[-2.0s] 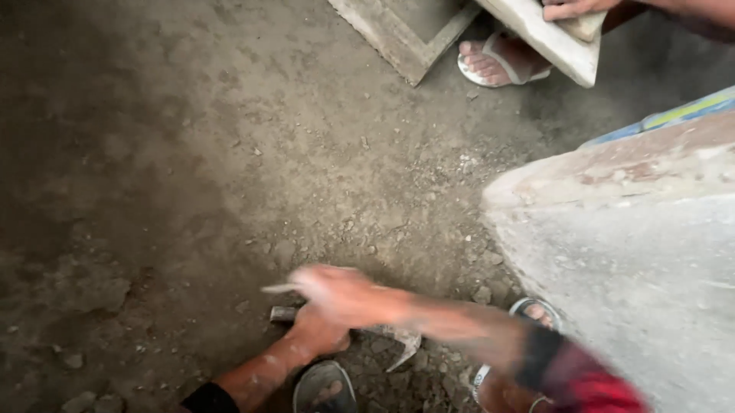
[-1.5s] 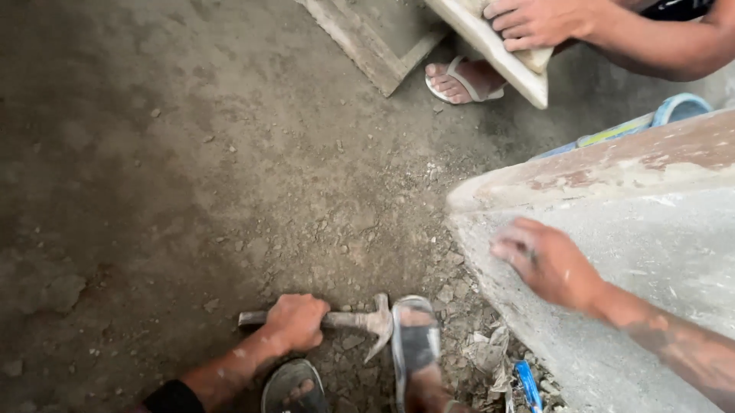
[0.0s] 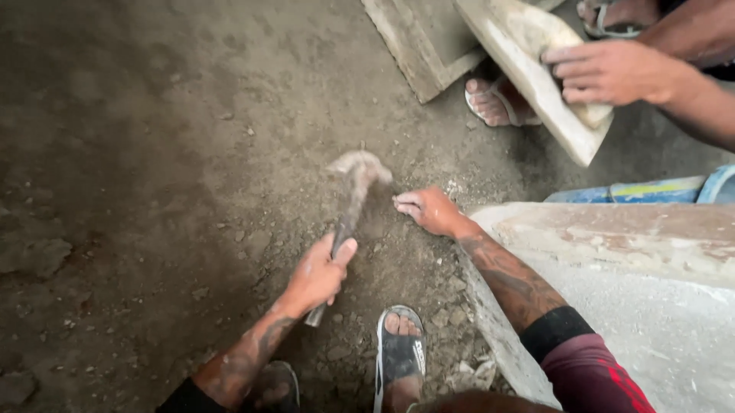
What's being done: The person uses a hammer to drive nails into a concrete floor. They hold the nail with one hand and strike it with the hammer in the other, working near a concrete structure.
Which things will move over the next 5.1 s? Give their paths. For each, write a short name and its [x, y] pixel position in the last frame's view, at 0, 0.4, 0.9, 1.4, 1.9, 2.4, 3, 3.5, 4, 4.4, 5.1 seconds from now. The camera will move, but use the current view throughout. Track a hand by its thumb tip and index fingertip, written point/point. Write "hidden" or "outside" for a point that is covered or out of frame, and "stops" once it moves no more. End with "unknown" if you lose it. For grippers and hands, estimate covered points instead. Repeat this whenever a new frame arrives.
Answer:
claw hammer: [350, 215] [346, 210] [339, 215] [374, 225] [345, 206] [360, 225] [331, 249] [324, 260] [348, 241] [336, 233] [331, 245]
small metal nail: [394, 198] [393, 199] [417, 195] [406, 198] [397, 195] hidden hidden [371, 215] [366, 220] stops
left hand: [348, 242]/[347, 258] [351, 240]/[353, 256] [342, 239]/[341, 256] [373, 250]/[367, 266] [346, 234]/[352, 255] [359, 251]/[357, 268] [337, 275]/[333, 293] [322, 291]/[326, 314] [350, 283]/[349, 308] [338, 272]/[343, 297] [333, 269]/[340, 299]
right hand: [398, 205]/[395, 202] [397, 205]/[393, 202] [415, 196]/[416, 192] [409, 201]/[408, 202] [400, 199]/[397, 195] [438, 175]/[440, 176] [392, 265]/[393, 248] [370, 219]/[370, 216] [370, 221]/[364, 219] [372, 223]/[367, 222] [369, 224]/[362, 218]

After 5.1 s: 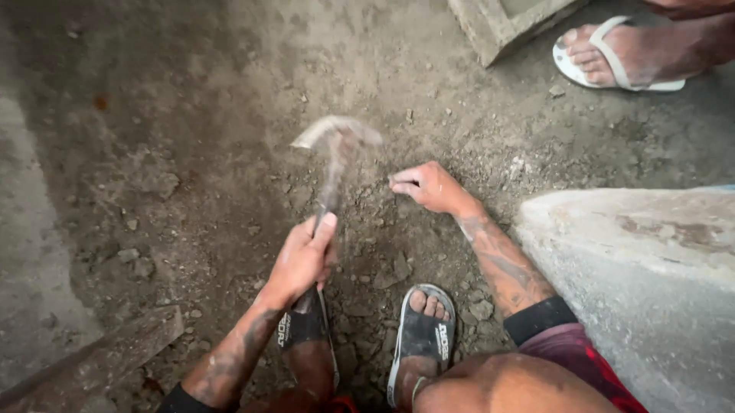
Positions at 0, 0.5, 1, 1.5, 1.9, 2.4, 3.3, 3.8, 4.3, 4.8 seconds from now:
claw hammer: [331, 193] [333, 194] [369, 186] [357, 181] [352, 178] [362, 189] [356, 184] [329, 156] [328, 190] [358, 179]
small metal nail: [390, 182] [401, 177] [412, 171] [408, 173] [408, 169] [407, 167] hidden hidden [420, 149] [407, 150]
left hand: [329, 215]/[332, 245] [325, 222]/[325, 248] [361, 211]/[351, 234] [356, 211]/[349, 234] [357, 205]/[351, 231] [357, 209]/[354, 235] [343, 209]/[337, 235] [320, 188]/[303, 189] [328, 229]/[313, 243] [355, 216]/[343, 229]
right hand: [391, 187]/[390, 182] [422, 163]/[420, 156] [411, 179]/[415, 187] [409, 178]/[408, 172] [405, 176]/[405, 170] [405, 177]/[407, 168] [445, 160]/[443, 159] [451, 164]/[452, 167] [421, 151]/[419, 148] [410, 160]/[409, 154]

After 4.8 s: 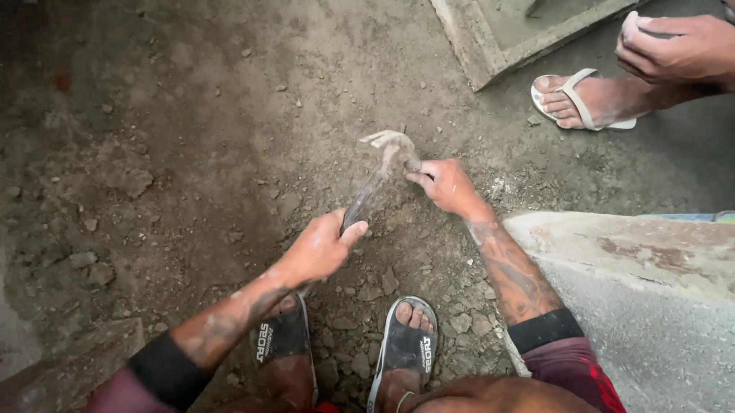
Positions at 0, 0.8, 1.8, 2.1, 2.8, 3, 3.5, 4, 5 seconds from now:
claw hammer: [365, 197] [354, 198] [318, 158] [338, 171] [354, 200] [304, 160] [330, 182] [318, 218] [318, 222]
left hand: [361, 235]/[346, 247] [362, 230]/[347, 245] [330, 180]/[332, 201] [340, 192]/[337, 215] [355, 219]/[352, 240] [310, 181]/[315, 213] [341, 206]/[339, 227] [323, 236]/[322, 256] [332, 248]/[317, 257]
right hand: [409, 181]/[407, 175] [401, 180]/[401, 175] [399, 180]/[397, 175] [399, 182]/[399, 179] [398, 182]/[398, 178] [398, 182]/[399, 178] [398, 181]/[399, 180] [452, 204]/[445, 212] [465, 232]/[450, 252]

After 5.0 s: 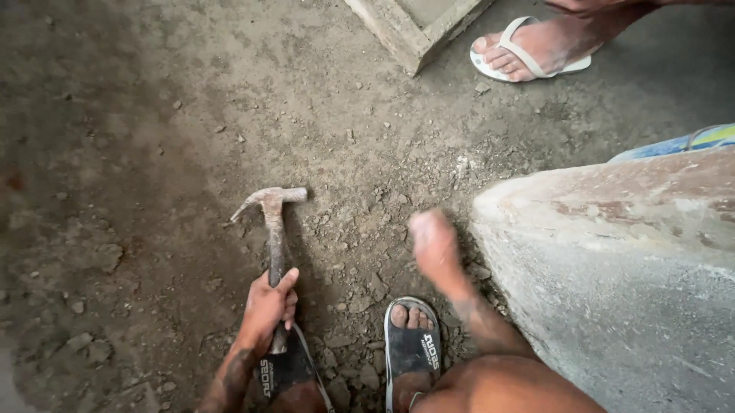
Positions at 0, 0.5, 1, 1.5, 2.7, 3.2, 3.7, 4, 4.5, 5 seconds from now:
claw hammer: [276, 250] [288, 290] [283, 221] [312, 221] [330, 158] [329, 142] [315, 121] [325, 144] [308, 128] [292, 106]
left hand: [297, 271]/[284, 284] [308, 325]/[297, 342] [292, 252]/[279, 258] [300, 239]/[284, 221] [316, 184]/[308, 183] [314, 172]/[310, 181] [308, 156]/[303, 167] [321, 175]/[309, 187] [305, 159]/[295, 176] [301, 140]/[296, 162]
right hand: [427, 220]/[416, 244] [361, 276]/[350, 271] [346, 276]/[334, 265] unknown

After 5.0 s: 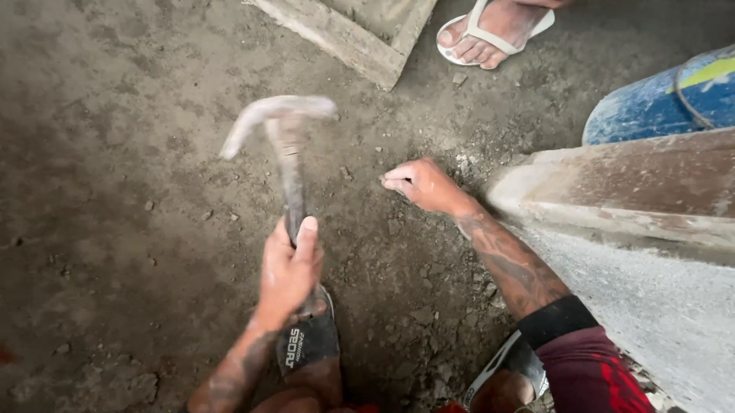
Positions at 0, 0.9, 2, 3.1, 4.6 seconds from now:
claw hammer: [293, 193] [299, 201] [327, 249] [373, 202] [398, 182]
small metal nail: [382, 179] [395, 190] [458, 164] hidden [448, 160]
left hand: [316, 225]/[319, 249] [316, 227]/[316, 246] [336, 271]/[326, 284] [379, 234]/[367, 248] [399, 217]/[381, 227]
right hand: [386, 183]/[383, 182] [397, 202]/[393, 199] [460, 167]/[457, 160] [469, 159]/[463, 161] [455, 158]/[447, 156]

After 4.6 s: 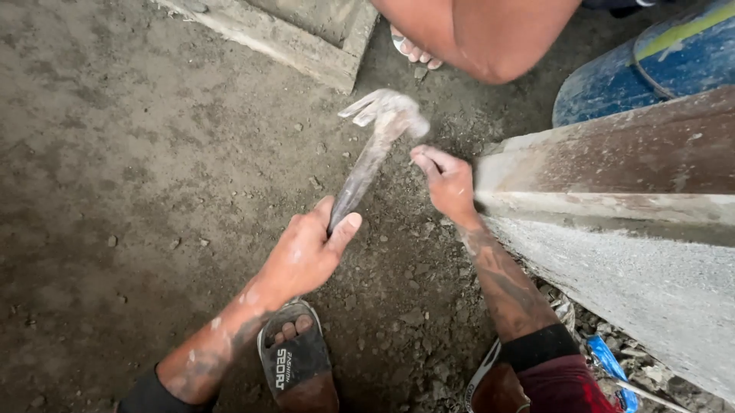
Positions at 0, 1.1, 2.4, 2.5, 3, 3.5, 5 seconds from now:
claw hammer: [354, 187] [349, 205] [343, 197] [329, 201] [335, 203] [344, 192] [341, 200]
small metal nail: [412, 156] [399, 159] [392, 156] [398, 161] [397, 162] [393, 158] [386, 166]
left hand: [358, 224]/[343, 235] [366, 233]/[349, 237] [354, 226]/[344, 243] [337, 225]/[332, 243] [341, 236]/[332, 253] [351, 230]/[337, 238] [346, 240]/[324, 252]
right hand: [418, 154]/[411, 151] [403, 157]/[400, 157] [395, 165]/[394, 160] [401, 170]/[400, 165] [400, 163]/[397, 160] [394, 158]/[391, 155] [387, 171]/[385, 165]

